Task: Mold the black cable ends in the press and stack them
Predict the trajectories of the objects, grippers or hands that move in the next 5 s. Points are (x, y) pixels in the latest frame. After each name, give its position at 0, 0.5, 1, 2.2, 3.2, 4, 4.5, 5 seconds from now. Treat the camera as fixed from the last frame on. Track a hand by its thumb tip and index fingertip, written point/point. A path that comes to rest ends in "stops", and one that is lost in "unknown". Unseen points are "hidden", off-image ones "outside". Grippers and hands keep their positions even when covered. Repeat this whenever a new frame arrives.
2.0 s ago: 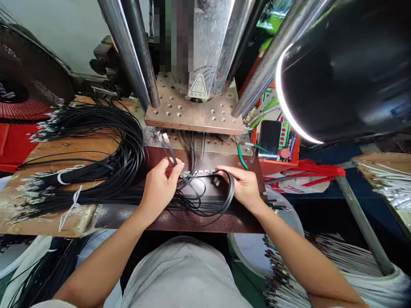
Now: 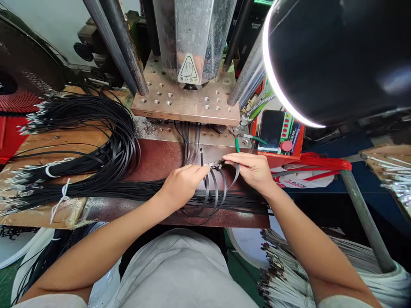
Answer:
slotted metal jig strip: (215, 165) (209, 166) (210, 166) (213, 163) (211, 164) (204, 165) stops
left hand: (201, 175)/(209, 172) (187, 166)/(199, 157) (189, 173)/(200, 162) (198, 172)/(203, 161) (195, 167)/(201, 152) (172, 92)/(177, 89) (178, 92)/(178, 90) (177, 91)/(181, 96)
right hand: (233, 161)/(222, 160) (237, 165)/(222, 165) (235, 171)/(221, 172) (238, 173)/(223, 170) (228, 164)/(223, 163) (221, 144)/(210, 136) unknown

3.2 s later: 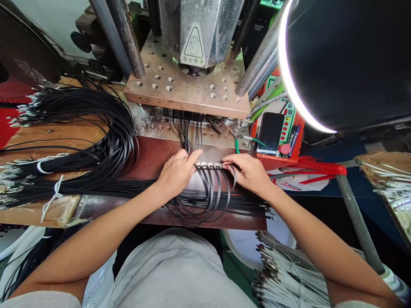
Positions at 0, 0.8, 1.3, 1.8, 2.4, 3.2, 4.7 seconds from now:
bunch of flat black cables: (213, 193) (214, 194) (214, 194) (214, 194) (214, 194) (220, 194) (182, 152)
bunch of flat black cables: (191, 134) (191, 134) (191, 134) (191, 134) (201, 157) (132, 123) hidden
slotted metal jig strip: (211, 165) (204, 166) (204, 166) (204, 166) (204, 166) (207, 167) (189, 115)
slotted metal jig strip: hidden (190, 114) (187, 115) (191, 114) (199, 140) (195, 144) (195, 144)
left hand: (194, 168)/(201, 153) (174, 90)/(179, 88) (180, 91)/(180, 89) (179, 90)/(182, 95) (187, 141)/(189, 138) (92, 83)/(98, 84) (169, 117)/(182, 106)
right hand: (228, 166)/(222, 164) (222, 146)/(211, 137) unknown

